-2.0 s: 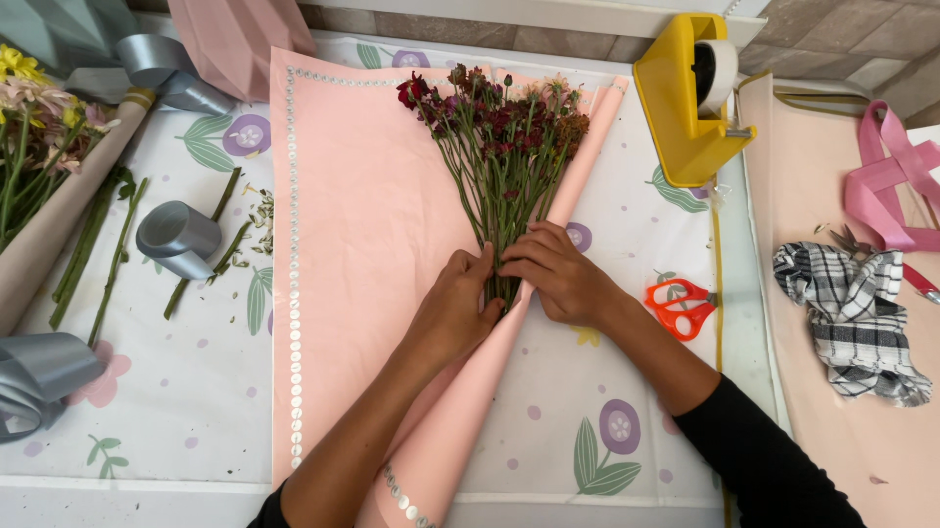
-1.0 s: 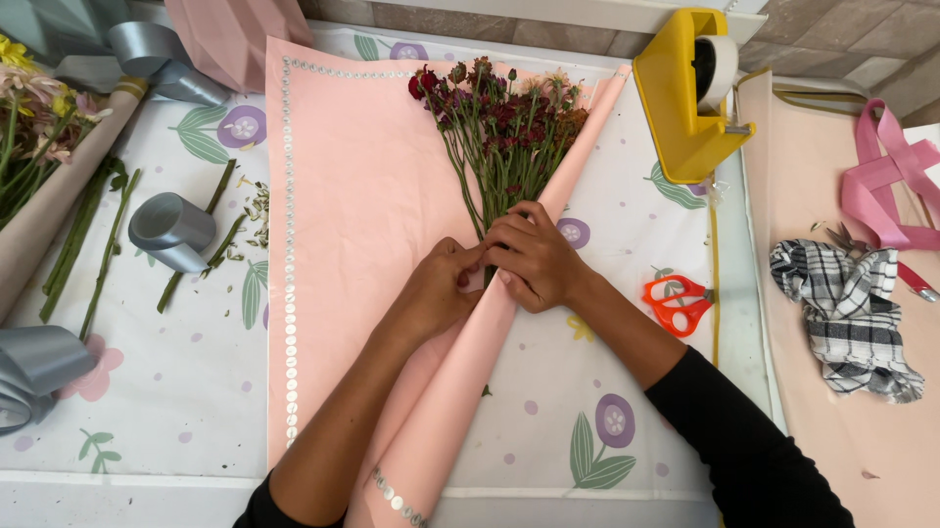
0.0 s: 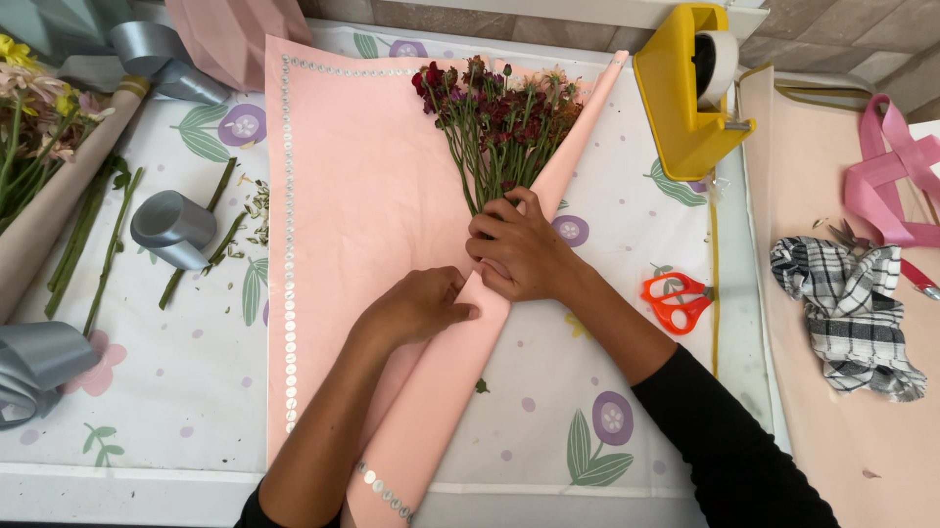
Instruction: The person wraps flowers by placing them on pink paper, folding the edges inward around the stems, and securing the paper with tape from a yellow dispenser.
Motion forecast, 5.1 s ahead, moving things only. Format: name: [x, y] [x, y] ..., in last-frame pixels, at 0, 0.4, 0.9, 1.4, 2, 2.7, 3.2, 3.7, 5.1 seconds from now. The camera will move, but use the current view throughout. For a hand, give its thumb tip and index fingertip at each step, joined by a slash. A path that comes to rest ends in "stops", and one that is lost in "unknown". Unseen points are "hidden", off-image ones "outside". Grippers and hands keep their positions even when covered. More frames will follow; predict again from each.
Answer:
pink wrapping paper with silver trim: [399, 264] [404, 261] [402, 261] [402, 263] [404, 273] [405, 279] [412, 274] stops
left hand: [473, 314]/[461, 302] [461, 326]/[471, 289] [463, 343]/[473, 298] [470, 346]/[473, 296] [467, 363]/[482, 316] [471, 381]/[480, 312] [497, 374]/[487, 303] [481, 351]/[485, 297] [471, 361]/[474, 322]
right hand: [478, 261]/[483, 262] [476, 261]/[481, 260] [477, 258]/[480, 255] [478, 272]/[484, 265] [479, 265]/[476, 258] [485, 295]/[472, 271] [493, 282]/[480, 260] [754, 121]/[750, 110] [481, 298]/[492, 291]

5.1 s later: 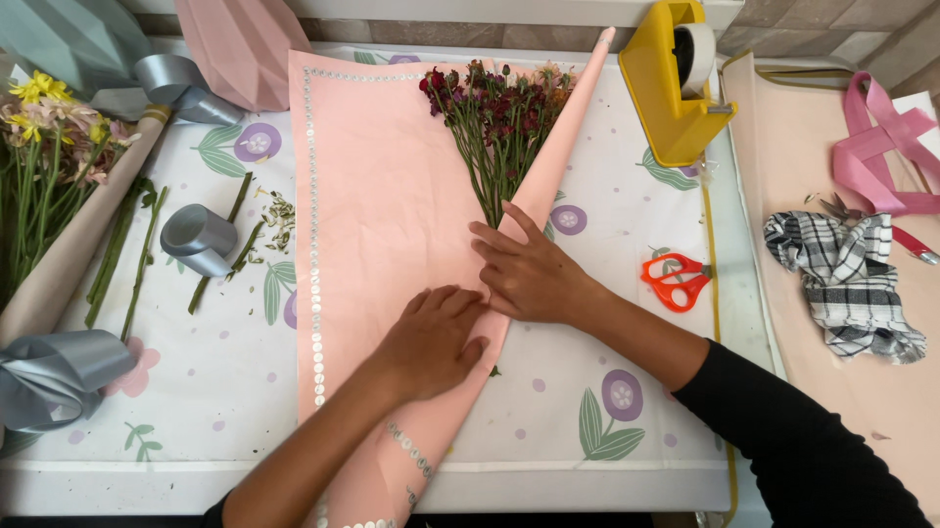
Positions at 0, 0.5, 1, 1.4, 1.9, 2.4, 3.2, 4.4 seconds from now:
left hand: [481, 343]/[482, 309] [470, 312]/[473, 280] [480, 365]/[498, 322] [463, 426]/[497, 383] [480, 330]/[485, 291] stops
right hand: [487, 285]/[496, 278] [501, 290]/[486, 270] [495, 295]/[488, 270] [494, 293]/[489, 270] [494, 293]/[484, 268] [504, 287]/[495, 266] [726, 91]/[716, 102] [749, 115]/[736, 132]

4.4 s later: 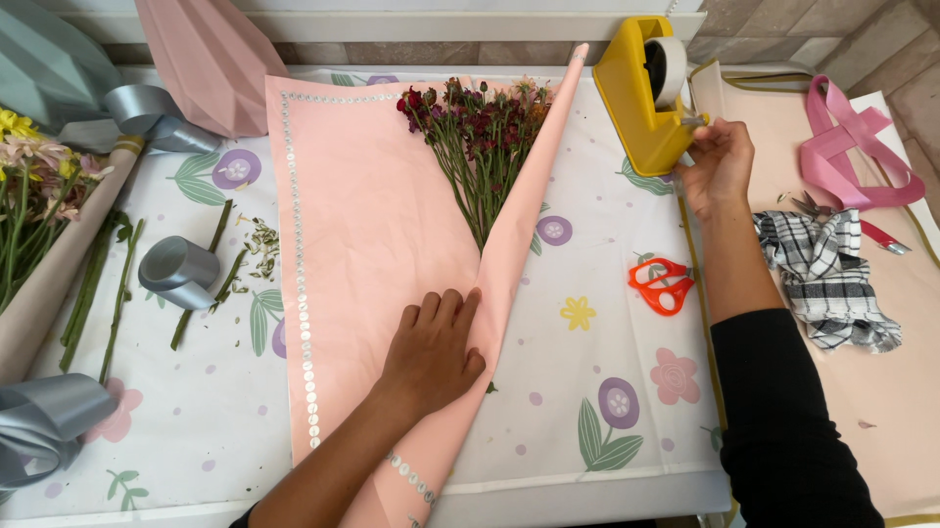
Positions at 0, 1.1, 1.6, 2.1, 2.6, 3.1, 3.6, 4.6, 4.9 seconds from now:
piece of clear tape: [696, 123] [688, 135] [553, 194] [470, 265] [472, 280] [473, 283] [466, 285] hidden hidden
right hand: [720, 122]/[708, 139] [689, 137]/[693, 143] [560, 189]/[562, 196] [479, 272]/[487, 281] [476, 277]/[481, 288] [477, 278]/[482, 290] [476, 281]/[487, 289] [464, 276]/[484, 279] [474, 226]/[487, 234]

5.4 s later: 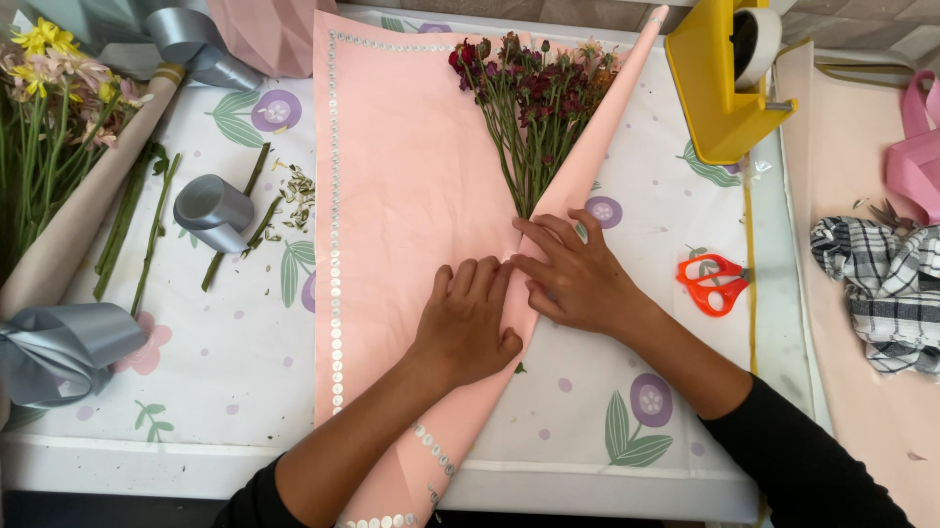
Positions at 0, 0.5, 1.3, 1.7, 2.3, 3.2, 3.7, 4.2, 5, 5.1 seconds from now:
piece of clear tape: hidden hidden hidden hidden hidden hidden hidden [784, 104] [762, 132] [764, 130]
left hand: [506, 330]/[506, 270] [512, 333]/[498, 262] [525, 319]/[511, 257] [520, 302]/[500, 244] [498, 263]/[486, 217] [498, 261]/[481, 228] stops
right hand: [529, 280]/[519, 263] [519, 298]/[513, 255] [555, 263]/[537, 219] [538, 270]/[523, 232] [526, 275]/[526, 253] [589, 211]/[595, 170] [797, 89]/[769, 100] [808, 96]/[808, 110] [766, 129]/[771, 157] [766, 128]/[773, 152]

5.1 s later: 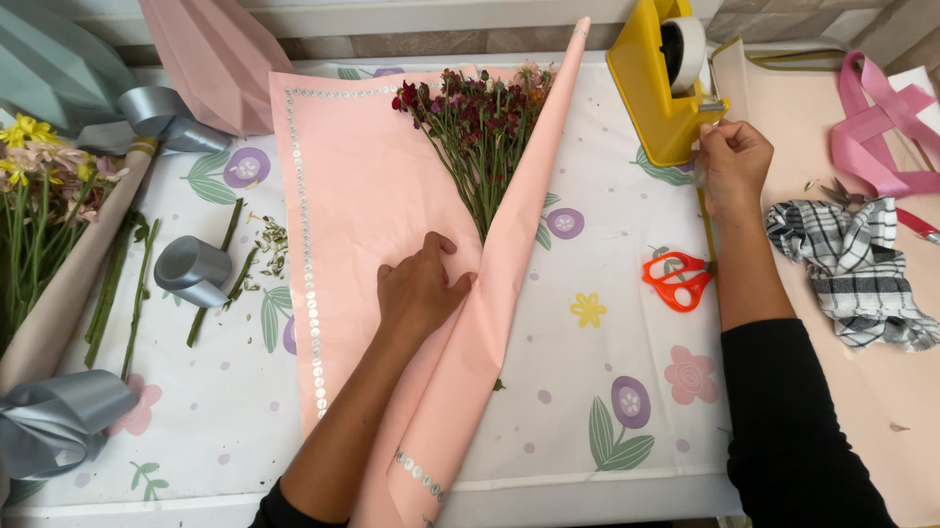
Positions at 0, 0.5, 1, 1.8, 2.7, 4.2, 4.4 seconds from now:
piece of clear tape: [705, 126] [667, 121] [470, 267] [469, 276] stops
left hand: [467, 276]/[446, 258] [460, 274]/[440, 257] [454, 277]/[445, 260] [457, 279]/[448, 270] stops
right hand: [707, 124]/[716, 146] [671, 124]/[671, 136] [485, 260]/[482, 274] [480, 276]/[478, 279] [481, 282]/[479, 286] [482, 287]/[485, 288] [475, 277]/[483, 287]

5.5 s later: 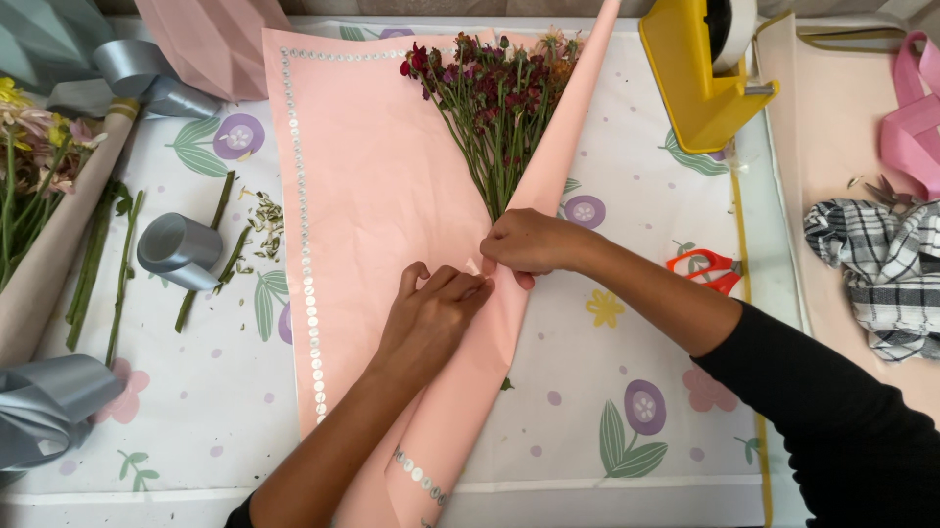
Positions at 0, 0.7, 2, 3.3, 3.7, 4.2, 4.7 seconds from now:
left hand: [471, 301]/[480, 298] [460, 311]/[483, 291] [451, 320]/[481, 282] [323, 251]/[257, 217] [325, 248]/[266, 216] [332, 251]/[273, 208] [337, 254]/[293, 211]
right hand: [489, 253]/[490, 278] [526, 210]/[522, 173] [514, 250]/[508, 208] [496, 273]/[494, 236] [432, 470]/[409, 413] [434, 464]/[410, 400] [434, 464]/[410, 400]

